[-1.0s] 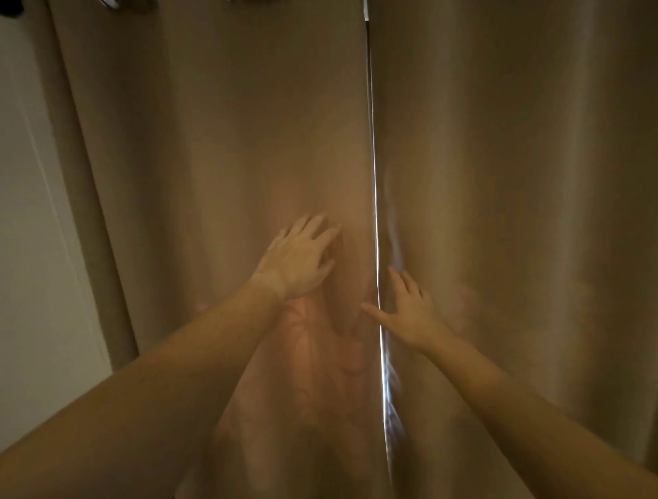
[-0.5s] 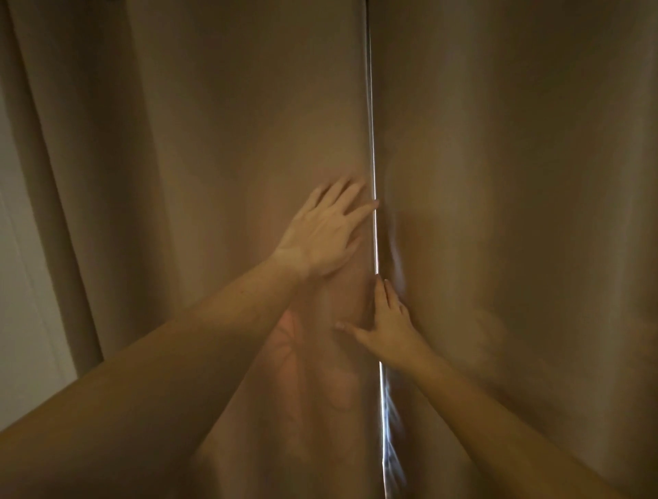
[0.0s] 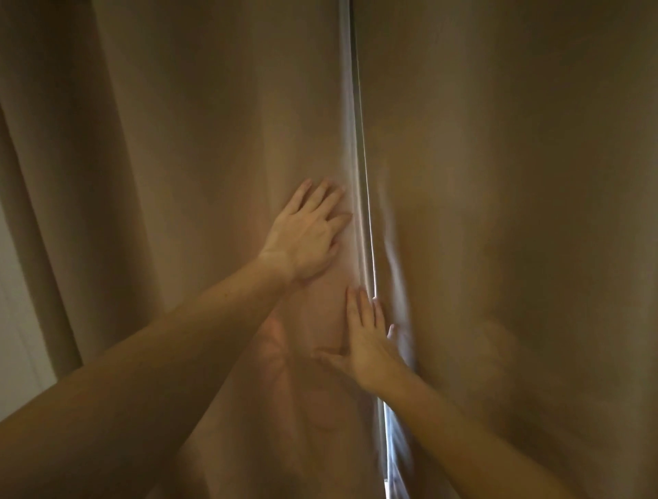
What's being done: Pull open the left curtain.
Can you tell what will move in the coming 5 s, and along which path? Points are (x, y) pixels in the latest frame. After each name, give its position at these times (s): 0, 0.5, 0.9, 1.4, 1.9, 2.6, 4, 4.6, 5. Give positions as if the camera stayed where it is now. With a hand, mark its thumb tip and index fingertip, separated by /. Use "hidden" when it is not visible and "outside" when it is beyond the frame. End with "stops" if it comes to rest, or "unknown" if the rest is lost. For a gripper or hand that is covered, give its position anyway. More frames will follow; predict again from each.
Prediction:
brown curtain panel: (200, 247) (189, 249) (185, 262) (160, 255) (130, 255) (97, 254) (78, 266) (105, 272) (124, 280)
left hand: (341, 238)/(352, 210) (312, 242)/(318, 214) (278, 242)/(285, 216) (232, 242)/(240, 217) (168, 250)/(179, 226) (102, 258)/(115, 234) (80, 271)/(92, 249) (159, 269)/(166, 243) (234, 268)/(242, 236)
right hand: (311, 352)/(353, 286) (274, 347)/(313, 282) (244, 340)/(281, 279) (192, 338)/(233, 277) (134, 341)/(175, 282) (59, 345)/(108, 285) (57, 360)/(98, 299) (156, 362)/(183, 299) (224, 358)/(243, 296)

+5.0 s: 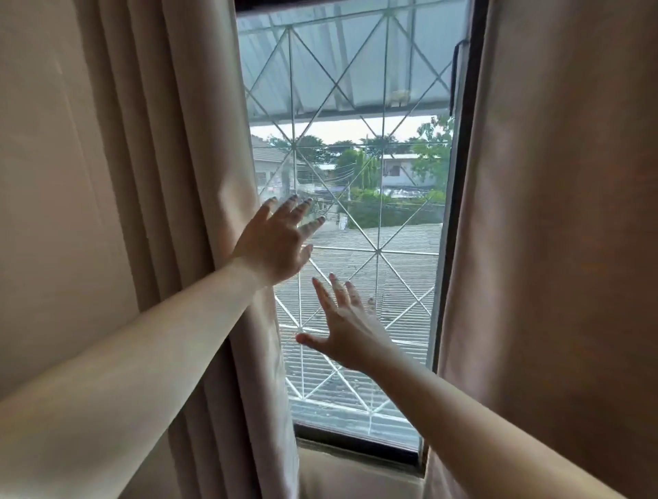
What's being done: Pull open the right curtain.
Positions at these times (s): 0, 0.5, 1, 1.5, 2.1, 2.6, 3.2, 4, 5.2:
brown curtain panel: (560, 247) (560, 247) outside outside outside outside outside outside outside
left hand: (313, 243)/(323, 210) (447, 245)/(461, 205) (521, 228)/(553, 186) (592, 233)/(634, 186) outside outside outside outside outside
right hand: (297, 334)/(317, 273) (418, 339)/(430, 280) (477, 324)/(497, 273) (537, 324)/(581, 274) outside outside outside outside outside

